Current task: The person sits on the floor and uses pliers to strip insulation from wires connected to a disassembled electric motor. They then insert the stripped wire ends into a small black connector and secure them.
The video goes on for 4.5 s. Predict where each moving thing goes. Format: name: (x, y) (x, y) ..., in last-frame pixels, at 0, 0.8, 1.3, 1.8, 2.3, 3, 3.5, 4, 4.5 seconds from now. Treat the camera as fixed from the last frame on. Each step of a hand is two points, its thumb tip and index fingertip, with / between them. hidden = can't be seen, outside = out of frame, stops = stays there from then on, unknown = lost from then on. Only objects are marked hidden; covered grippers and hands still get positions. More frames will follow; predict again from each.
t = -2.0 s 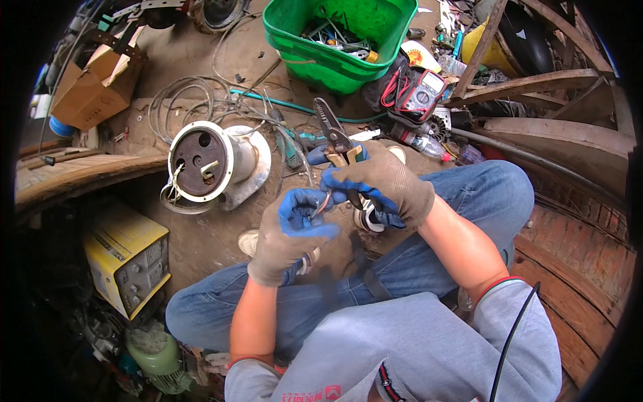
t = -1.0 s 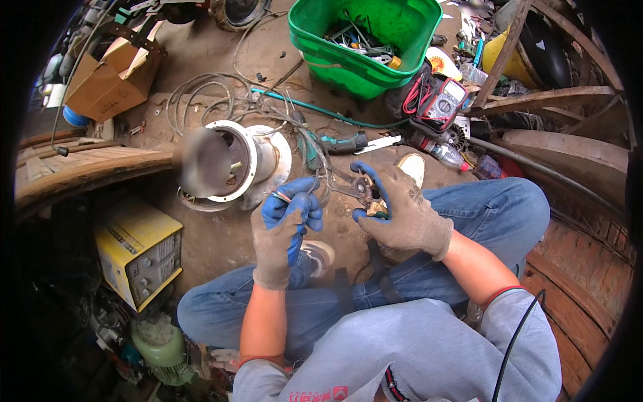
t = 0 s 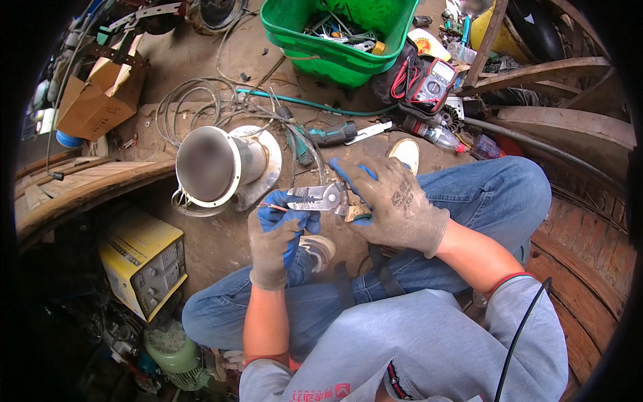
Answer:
wire stripper pliers: (336, 199) (334, 197) (359, 160) (372, 156) (530, 45) (404, 143) (400, 156) stops
grey electrical cable: (320, 166) (312, 162) (309, 167) (309, 174) (258, 167) (328, 173) (318, 192) (304, 205) (281, 207)
left hand: (301, 211)/(298, 198) (318, 205)/(298, 213) (290, 193)/(291, 177) (259, 191)/(262, 171) (180, 177)/(182, 149) (349, 227)/(351, 218) (298, 213)/(276, 200) (269, 217)/(278, 208) (233, 208)/(295, 182)
right hand: (351, 215)/(336, 160) (346, 212)/(340, 169) (351, 187)/(351, 149) (362, 169)/(355, 109) (493, 72)/outside (404, 157)/(409, 132) (405, 171)/(412, 153) (430, 51)/(420, 41) (309, 180)/(270, 166)

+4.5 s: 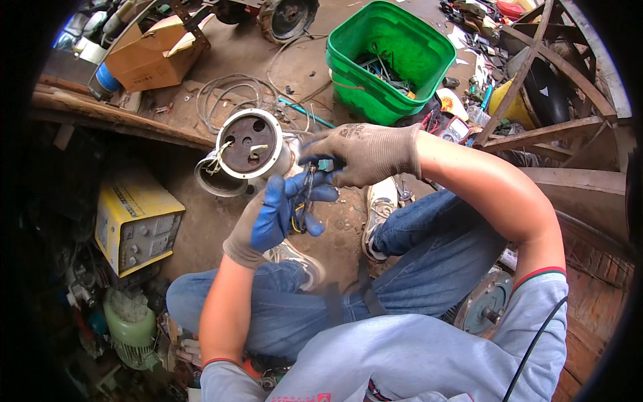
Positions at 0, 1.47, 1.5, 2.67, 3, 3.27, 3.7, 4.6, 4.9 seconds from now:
grey electrical cable: (306, 191) (353, 144) (354, 145) (355, 162) (352, 172) (349, 181) (340, 182) (329, 159) (327, 161)
black electrical tape roll: hidden (388, 111) (388, 111) (388, 111) (388, 111) (388, 111) (382, 132) (354, 211) (329, 226)
left hand: (270, 174)/(323, 175) (314, 213)/(316, 204) (316, 212)/(318, 201) (327, 221)/(336, 224) (318, 214)/(323, 211) (314, 217)/(318, 211) (314, 224)/(312, 209) (320, 236)/(307, 196) (325, 246)/(308, 200)
right hand: (335, 177)/(305, 157) (355, 181)/(342, 170) (349, 183)/(334, 168) (354, 178)/(353, 172) (349, 90)/(343, 90) (351, 118)/(346, 112) (345, 97)/(347, 96) (345, 240)/(338, 208) (335, 251)/(324, 228)

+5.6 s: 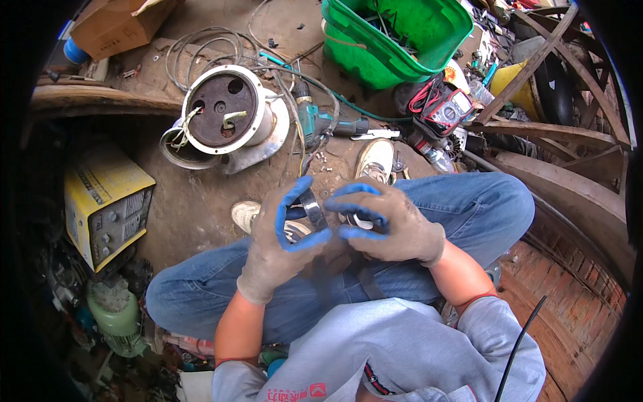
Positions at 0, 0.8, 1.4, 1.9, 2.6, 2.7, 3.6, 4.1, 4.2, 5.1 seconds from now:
black electrical tape roll: (312, 210) (315, 207) (308, 203) (316, 202) (310, 200) (311, 200) (319, 205) (317, 202) (319, 203) (308, 194)
left hand: (330, 240)/(306, 183) (326, 226)/(307, 179) (323, 217)/(297, 174) (324, 217)/(304, 179) (326, 217)/(290, 176) (324, 216)/(291, 176) (326, 219)/(299, 184) (325, 216)/(295, 182) (325, 216)/(299, 181) (328, 212)/(295, 179)
right hand: (348, 236)/(329, 206) (342, 214)/(343, 201) (340, 219)/(340, 200) (337, 214)/(344, 206) (339, 220)/(338, 202) (338, 221)/(337, 203) (340, 220)/(343, 209) (336, 221)/(341, 207) (337, 219)/(343, 209) (350, 213)/(346, 199)

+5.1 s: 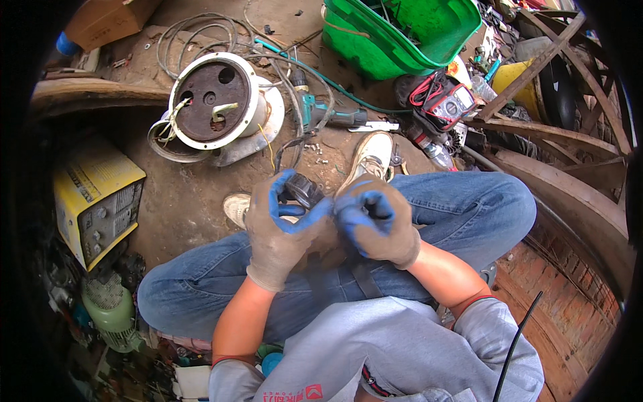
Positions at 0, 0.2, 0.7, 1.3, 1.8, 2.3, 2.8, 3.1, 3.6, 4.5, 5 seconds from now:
grey electrical cable: (310, 134) (313, 129) (316, 133) (332, 140) (331, 142) (336, 141) (328, 114) (330, 138) (318, 150) (309, 159) (321, 123)
black electrical tape roll: (303, 190) (310, 190) (341, 188) (336, 189) (330, 185) (303, 169) (301, 167) (321, 197) (285, 189) (299, 208) (269, 188)
left hand: (324, 210)/(291, 175) (325, 212)/(297, 172) (297, 190)/(298, 170) (316, 205)/(308, 186) (306, 200)/(299, 189) (315, 203)/(303, 195) (313, 207)/(301, 194) (303, 203)/(296, 183) (301, 215)/(280, 200) (272, 217)/(269, 202) (280, 211)/(261, 203)
right hand: (349, 214)/(345, 199) (329, 223)/(325, 175) (347, 214)/(344, 180) (340, 221)/(337, 190) (331, 213)/(329, 184) (334, 180)/(349, 145) (305, 189)/(294, 147) (332, 221)/(321, 163) (330, 197)/(316, 161) (315, 226)/(302, 204) (249, 185)/(261, 177)

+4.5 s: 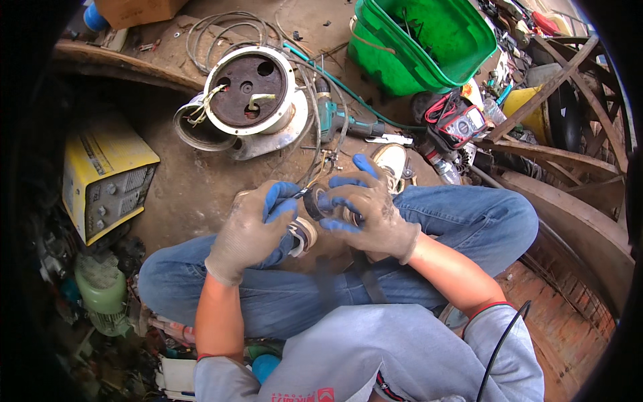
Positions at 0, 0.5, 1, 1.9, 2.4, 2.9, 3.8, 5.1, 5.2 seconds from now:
grey electrical cable: (333, 157) (347, 126) (327, 152) (338, 118) (306, 169) (300, 183) (306, 170) (349, 122) (314, 174)
black electrical tape roll: (318, 203) (290, 182) (305, 204) (271, 177) (290, 175) (279, 174) (294, 188) (292, 173) (300, 164)
left hand: (291, 209)/(289, 194) (298, 205)/(281, 194) (283, 214)/(283, 192) (275, 202)/(270, 181) (295, 203)/(283, 183) (289, 201)/(278, 189) (278, 202)/(275, 170) (294, 203)/(289, 190) (290, 203)/(285, 189)
right hand: (331, 222)/(322, 199) (272, 175)/(283, 171) (317, 225)/(312, 194) (284, 188)/(279, 153) (303, 158)/(304, 133) (267, 165)/(269, 156) (317, 179)/(297, 148) (280, 171)/(292, 169) (288, 150)/(294, 163)

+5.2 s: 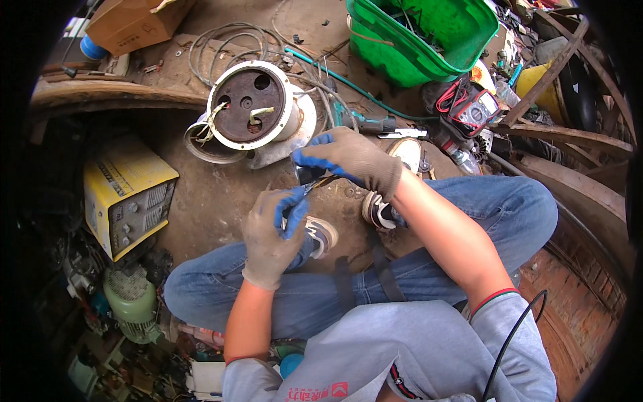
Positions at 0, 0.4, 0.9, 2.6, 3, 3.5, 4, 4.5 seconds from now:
grey electrical cable: (323, 180) (316, 183) (326, 195) (334, 170) (327, 195) (326, 187) stops
black electrical tape roll: (309, 171) (319, 204) (315, 178) (329, 194) (347, 197) (315, 168) (328, 194) (308, 172)
left hand: (303, 210)/(296, 197) (295, 207)/(296, 183) (314, 206)/(301, 193) (308, 207)/(309, 191) (323, 211)/(314, 195) (315, 211)/(312, 194) (305, 212)/(301, 197) (311, 211)/(306, 195)
right hand: (295, 158)/(304, 170) (334, 221)/(331, 202) (304, 172)/(331, 169) (336, 201)/(333, 194) (354, 210)/(352, 195) (312, 163)/(319, 173) (347, 202)/(339, 188) (305, 164)/(313, 172)

